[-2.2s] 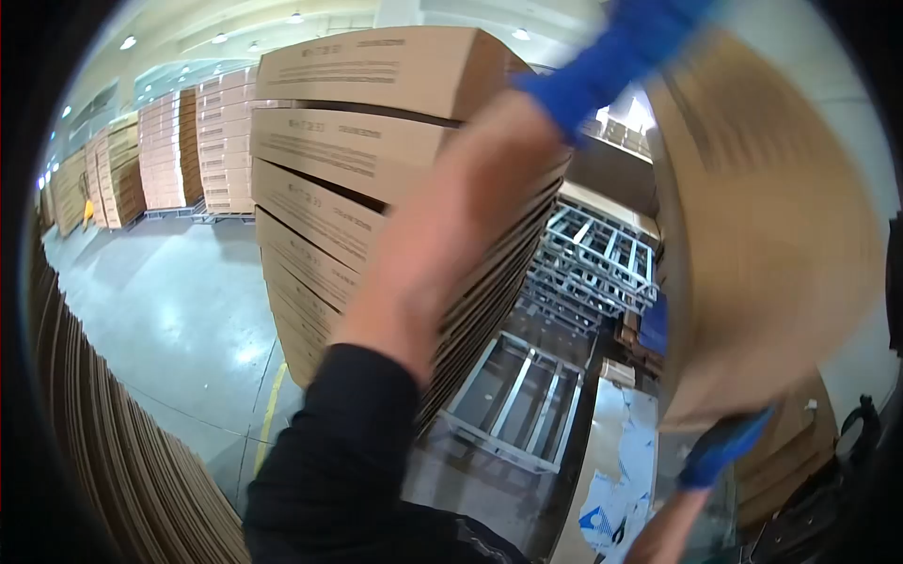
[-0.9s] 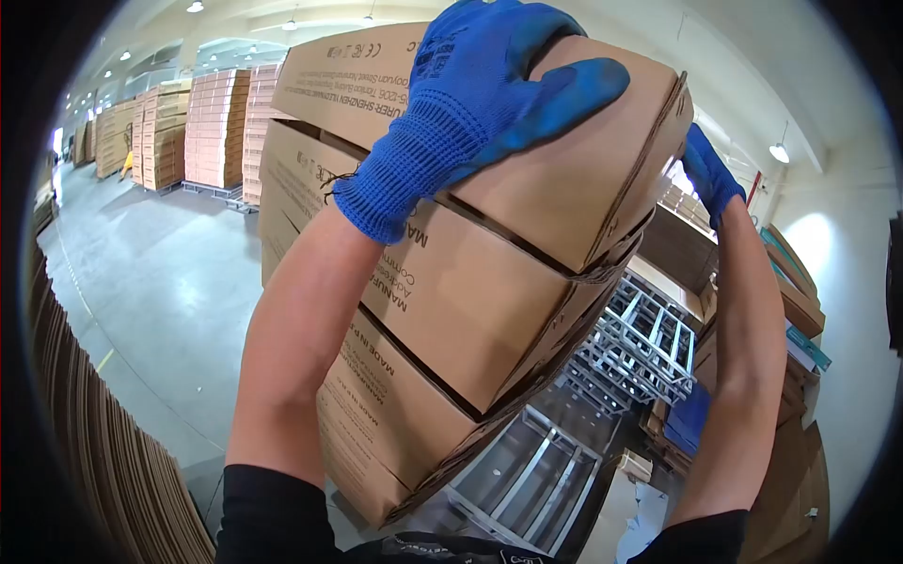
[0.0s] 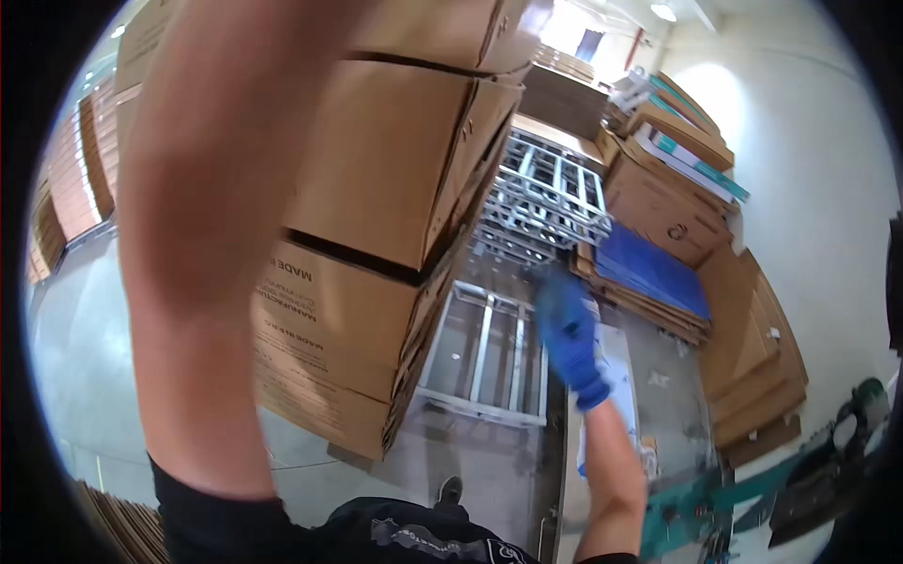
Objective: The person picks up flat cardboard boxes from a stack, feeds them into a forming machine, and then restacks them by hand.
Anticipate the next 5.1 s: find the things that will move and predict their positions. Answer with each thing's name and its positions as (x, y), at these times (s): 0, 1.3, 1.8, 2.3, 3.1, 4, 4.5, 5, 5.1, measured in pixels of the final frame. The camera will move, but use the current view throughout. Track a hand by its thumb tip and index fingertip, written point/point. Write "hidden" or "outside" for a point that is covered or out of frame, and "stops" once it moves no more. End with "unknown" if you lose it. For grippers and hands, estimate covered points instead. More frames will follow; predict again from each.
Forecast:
long brown printed cardboard box: hidden hidden outside outside outside outside (697, 557) outside outside

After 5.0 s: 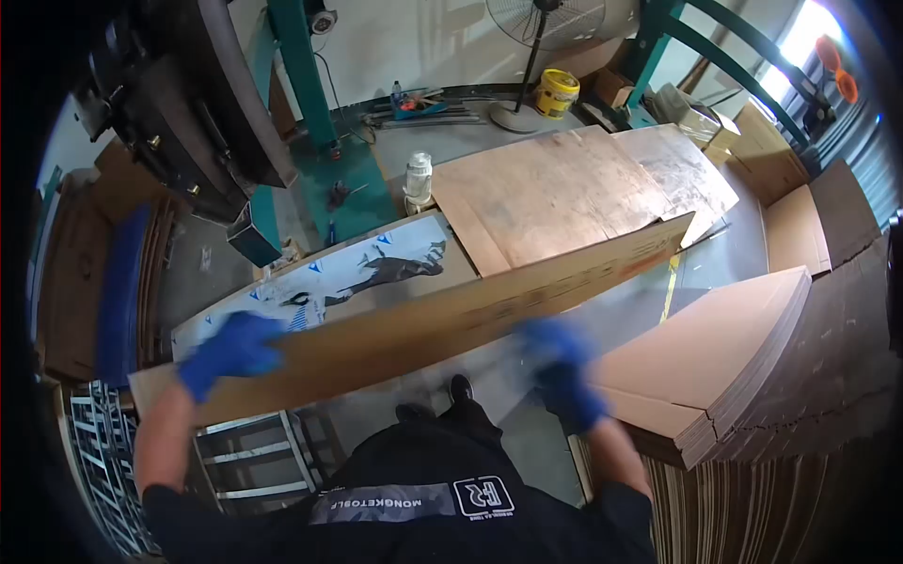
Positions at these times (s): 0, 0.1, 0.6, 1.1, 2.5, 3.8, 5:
long brown printed cardboard box: (423, 331) (409, 320) (258, 395) (202, 333) (200, 224) (387, 279) (418, 237)
left hand: (277, 363)/(285, 339) (237, 376)/(243, 335) (346, 336)/(325, 289) (195, 202)/(197, 208) unknown
right hand: (537, 358)/(547, 316) (675, 308)/(710, 297) (377, 304)/(380, 317) (331, 206)/(322, 211) (519, 290)/(513, 270) (390, 275)/(397, 261) (513, 79)/(511, 68)

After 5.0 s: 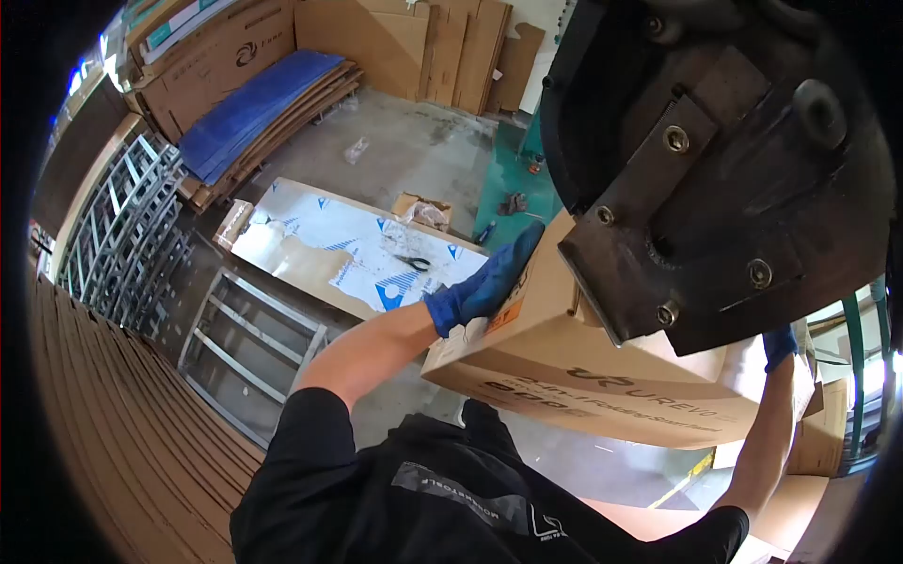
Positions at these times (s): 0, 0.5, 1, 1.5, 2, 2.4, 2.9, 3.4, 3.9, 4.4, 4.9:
long brown printed cardboard box: (621, 374) (608, 370) (576, 449) (549, 402) (387, 333) (355, 344) (385, 257) (385, 296) (406, 335) (143, 366) hidden
left hand: (526, 245)/(542, 240) (445, 285)/(480, 289) (620, 462)/(655, 426) (437, 291)/(446, 265) (519, 398)/(510, 382) (485, 368)/(479, 363) (479, 148)/(454, 149) (415, 198)/(376, 212) (486, 285)/(422, 286) outside unknown
right hand: (760, 300)/(764, 289) (725, 311)/(726, 327) (432, 396)/(451, 380) (684, 460)/(676, 455) (576, 320)/(568, 335) (548, 377)/(535, 367) (602, 257)/(591, 247) (559, 321)/(549, 306) (603, 384)/(594, 366) (452, 368)/(429, 339) unknown

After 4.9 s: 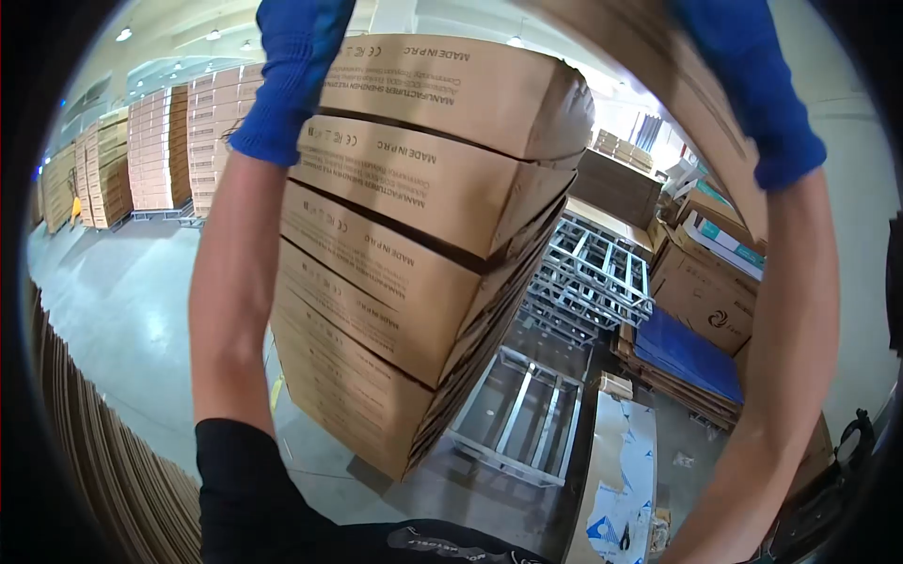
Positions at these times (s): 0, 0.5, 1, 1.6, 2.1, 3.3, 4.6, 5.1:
long brown printed cardboard box: (677, 78) (485, 17) (491, 3) outside hidden hidden hidden hidden
left hand: outside outside (371, 16)/outside (546, 7)/outside (671, 512)/(706, 488) unknown
right hand: outside (645, 146)/(639, 127) (571, 85)/(572, 64) (582, 102)/(583, 78) (543, 496)/(553, 489) unknown

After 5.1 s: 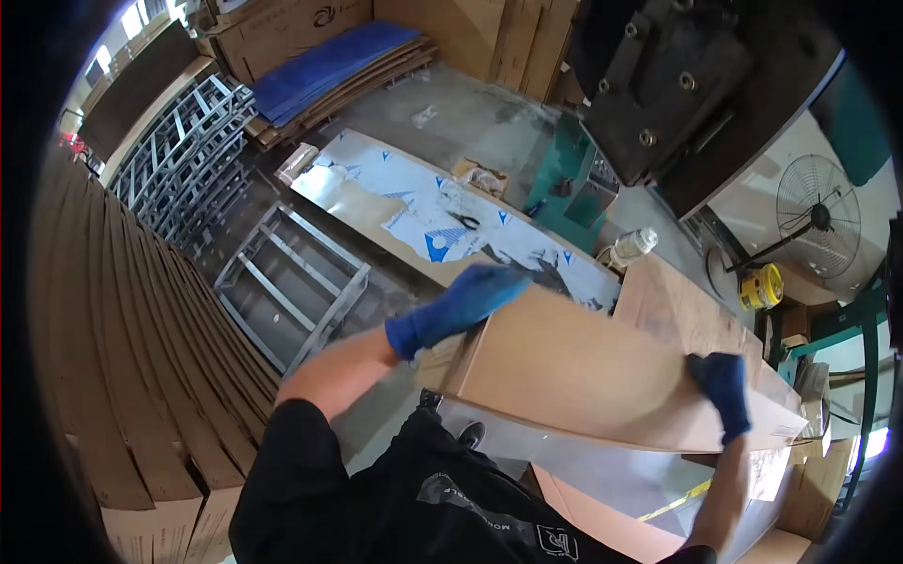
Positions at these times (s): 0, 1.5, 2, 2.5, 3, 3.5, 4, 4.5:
long brown printed cardboard box: (600, 374) (617, 279) (594, 409) (508, 298) (411, 218) (445, 170) (448, 147) (447, 193)
left hand: (514, 296)/(523, 278) (471, 156)/(487, 158) (568, 388)/(577, 378) (592, 356)/(611, 307) (522, 223)/(519, 208) (552, 77)/(549, 84) (515, 54)/(483, 64) (536, 111)/(492, 119)
right hand: (690, 362)/(702, 377) (731, 259)/(742, 284) (443, 336)/(452, 298) (668, 413)/(648, 426) (586, 271)/(566, 261) (637, 218)/(630, 208) (617, 172)/(614, 162) (588, 246)/(591, 220)

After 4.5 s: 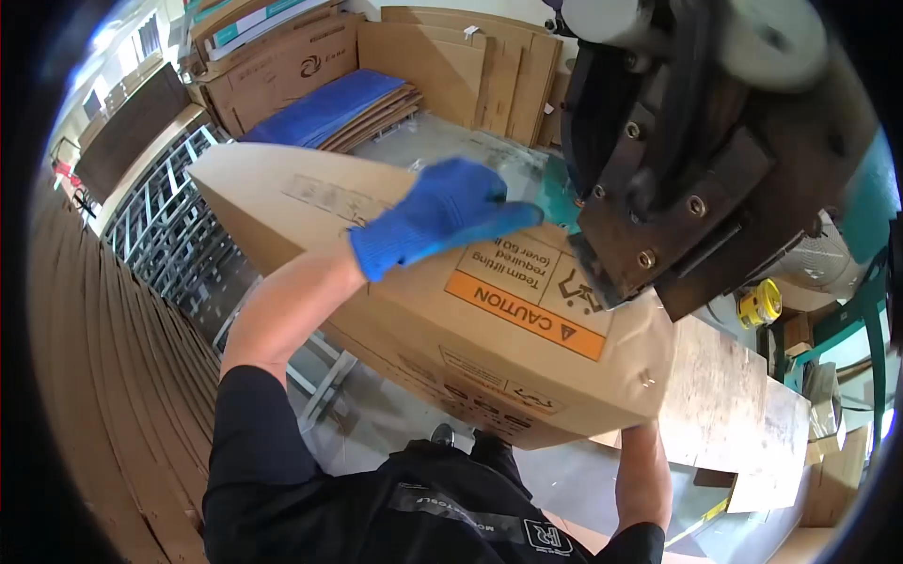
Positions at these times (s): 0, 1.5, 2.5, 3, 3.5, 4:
long brown printed cardboard box: (437, 296) (593, 395) (626, 365) (637, 373) (621, 363) (581, 441)
left hand: (524, 210)/(479, 216) (502, 307)/(489, 271) (590, 230)/(592, 236) (560, 249)/(577, 249) (517, 288)/(533, 291) (614, 495)/(674, 433)
right hand: (582, 334)/(585, 304) (582, 392)/(605, 394) (763, 333)/(767, 348) (762, 311)/(767, 317) (733, 325)/(743, 340) (493, 388)/(513, 383)

